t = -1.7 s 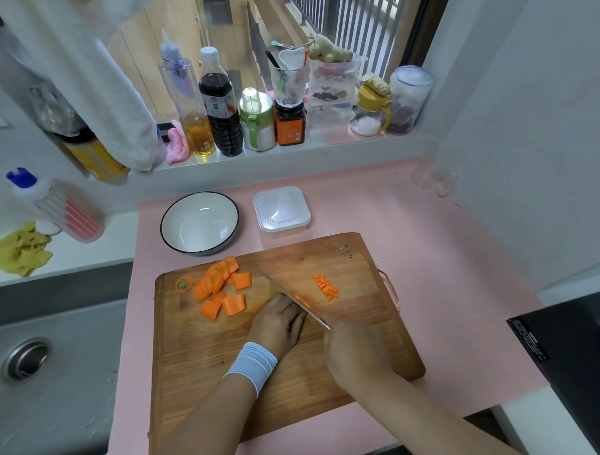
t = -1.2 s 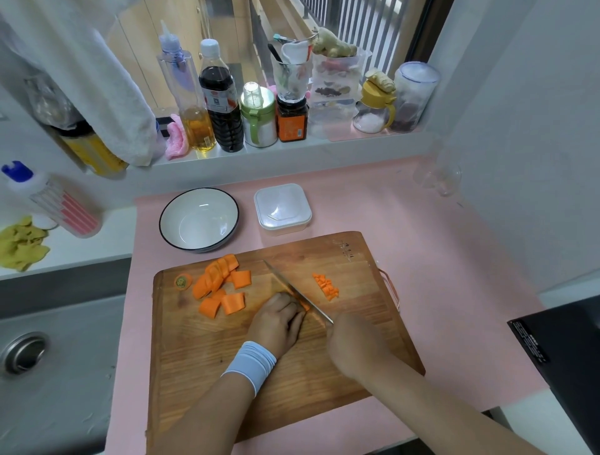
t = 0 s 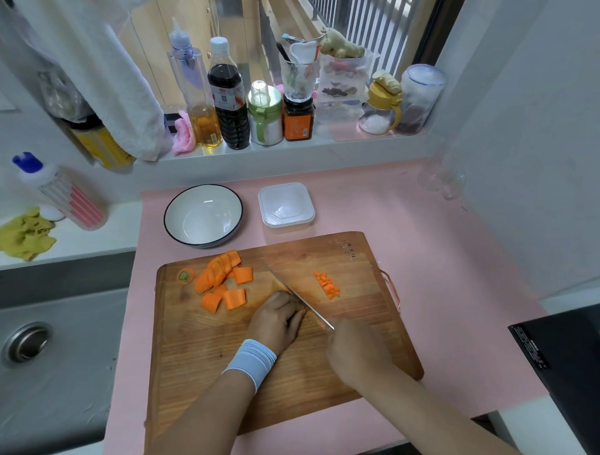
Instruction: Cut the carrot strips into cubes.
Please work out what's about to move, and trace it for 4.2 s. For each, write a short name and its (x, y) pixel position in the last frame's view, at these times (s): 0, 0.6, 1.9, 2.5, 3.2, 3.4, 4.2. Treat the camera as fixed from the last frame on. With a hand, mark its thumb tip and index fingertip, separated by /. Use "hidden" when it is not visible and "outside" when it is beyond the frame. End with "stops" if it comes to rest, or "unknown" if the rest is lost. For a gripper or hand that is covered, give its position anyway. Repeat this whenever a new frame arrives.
steel cleaver with dark handle: (312, 309) (307, 301) (305, 302) (306, 310) (302, 302) (302, 303) (304, 309)
right hand: (332, 328)/(330, 332) (328, 321)/(326, 334) (323, 322)/(323, 336) (325, 331)/(324, 336) (320, 322)/(319, 331) stops

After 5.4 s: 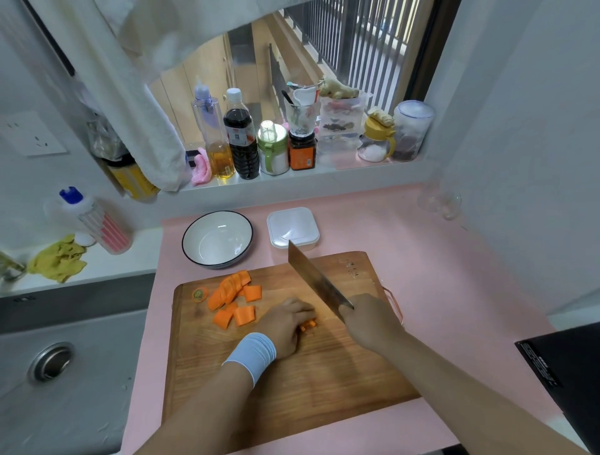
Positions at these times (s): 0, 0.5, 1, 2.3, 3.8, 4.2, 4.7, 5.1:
steel cleaver with dark handle: (328, 292) (318, 303) (315, 306) (313, 316) (308, 315) (308, 325) (306, 330) (302, 320)
left hand: (293, 327)/(317, 310) (302, 315)/(302, 304) (294, 313)/(294, 303) (298, 334)/(301, 331) stops
right hand: (342, 304)/(344, 322) (334, 313)/(333, 324) (331, 317)/(331, 324) (328, 328)/(327, 347) (324, 331)/(324, 343) (323, 337)/(321, 341) (325, 348)/(320, 347) (322, 339)/(319, 345)

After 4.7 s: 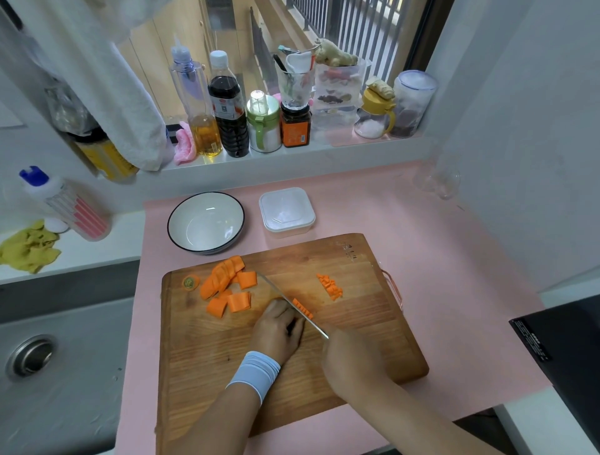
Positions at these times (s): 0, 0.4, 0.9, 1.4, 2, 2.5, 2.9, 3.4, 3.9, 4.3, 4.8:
steel cleaver with dark handle: (307, 318) (302, 307) (304, 306) (306, 318) (301, 306) (302, 313) (304, 317) (301, 310) (311, 305) (332, 294) (339, 306)
bunch of carrot strips: (302, 309) (298, 308) (298, 315) (302, 310) (300, 313) (299, 316) (299, 310) (299, 313) (298, 316) (318, 303) hidden
left hand: (300, 317)/(300, 316) (300, 319)/(299, 319) (299, 319)/(298, 322) (297, 322)/(298, 322) (298, 320)/(299, 321) (296, 323)/(296, 322) (296, 324)/(297, 324) (296, 323)/(296, 320) (294, 320)/(295, 319) (245, 298)/(254, 288) (298, 291)/(321, 294)
right hand: (328, 336)/(322, 334) (324, 327)/(320, 332) (322, 325)/(320, 332) (325, 333)/(324, 336) (322, 326)/(319, 331) (321, 327)/(320, 333) (322, 332)/(323, 337) (318, 328)/(320, 338) (327, 317)/(329, 333) (356, 300)/(349, 306) (374, 309)/(358, 310)

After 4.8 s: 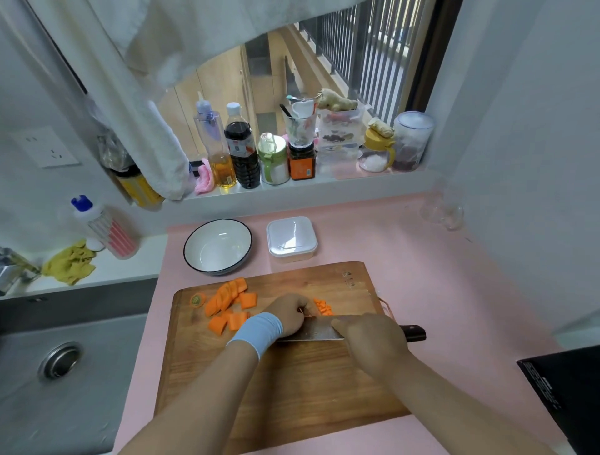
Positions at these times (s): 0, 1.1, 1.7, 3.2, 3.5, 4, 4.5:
steel cleaver with dark handle: (326, 329) (316, 316) (300, 321) (298, 322) (293, 318) (292, 328) (296, 325)
orange carrot slice: (247, 300) (255, 302) (286, 323) stops
left hand: (291, 313)/(313, 318) (251, 302)/(254, 290) (273, 330)/(281, 323) (287, 331)/(288, 329) stops
right hand: (360, 334)/(345, 335) (328, 327)/(323, 347) (315, 332)/(316, 352) (318, 341)/(313, 352) (310, 333)/(309, 344) (311, 341)/(306, 345) (316, 343)/(312, 354)

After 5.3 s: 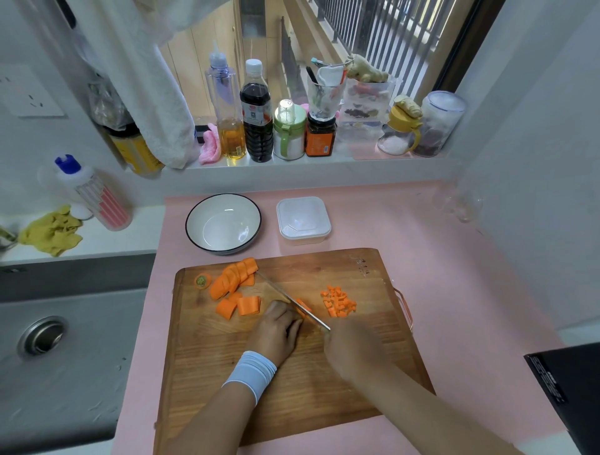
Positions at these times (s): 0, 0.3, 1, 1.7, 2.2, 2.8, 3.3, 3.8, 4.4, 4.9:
steel cleaver with dark handle: (310, 314) (310, 316) (306, 308) (309, 318) (303, 314) (311, 307) (316, 318) (321, 320) (327, 295) (328, 299)
left hand: (299, 317)/(298, 321) (300, 317)/(298, 321) (299, 320)/(300, 321) (298, 323)/(297, 323) (297, 322)/(297, 322) (291, 316)/(296, 317) (291, 291)/(296, 284) (283, 290)/(286, 288) (296, 312)/(302, 309) (295, 310)/(302, 303)
right hand: (329, 328)/(327, 341) (331, 333)/(328, 344) (326, 325)/(327, 333) (330, 334)/(328, 344) (329, 335)/(325, 346) (325, 320)/(331, 338) (352, 323)/(334, 319) (357, 326)/(340, 324) (342, 313)/(340, 320) (340, 314)/(337, 323)

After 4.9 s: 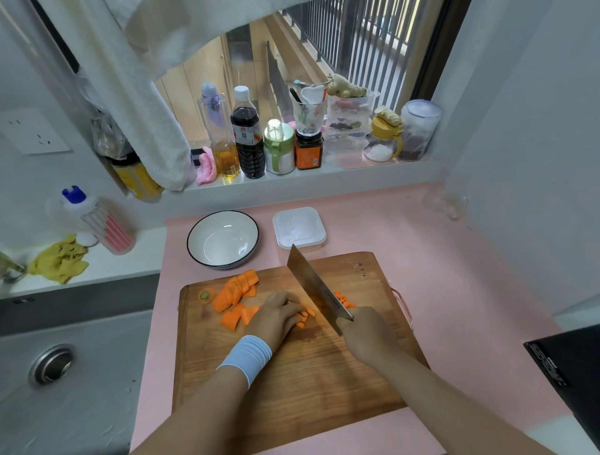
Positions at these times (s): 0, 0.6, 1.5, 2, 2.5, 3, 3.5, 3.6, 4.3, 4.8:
steel cleaver with dark handle: (327, 302) (325, 306) (318, 311) (315, 315) (316, 318) (316, 322) (313, 331) (312, 331) (311, 319) (314, 327)
left hand: (297, 316)/(303, 309) (299, 322)/(305, 301) (287, 337)/(294, 310) (295, 340)/(301, 323) (308, 344)/(307, 335) (306, 336)/(304, 339) stops
right hand: (340, 316)/(337, 325) (340, 322)/(337, 340) (334, 326)/(334, 345) (329, 328)/(327, 348) (331, 329)/(331, 350) (331, 333)/(332, 348) (330, 340)/(328, 345) (330, 341)/(329, 347) (331, 336)/(328, 346) (331, 342)/(332, 352)

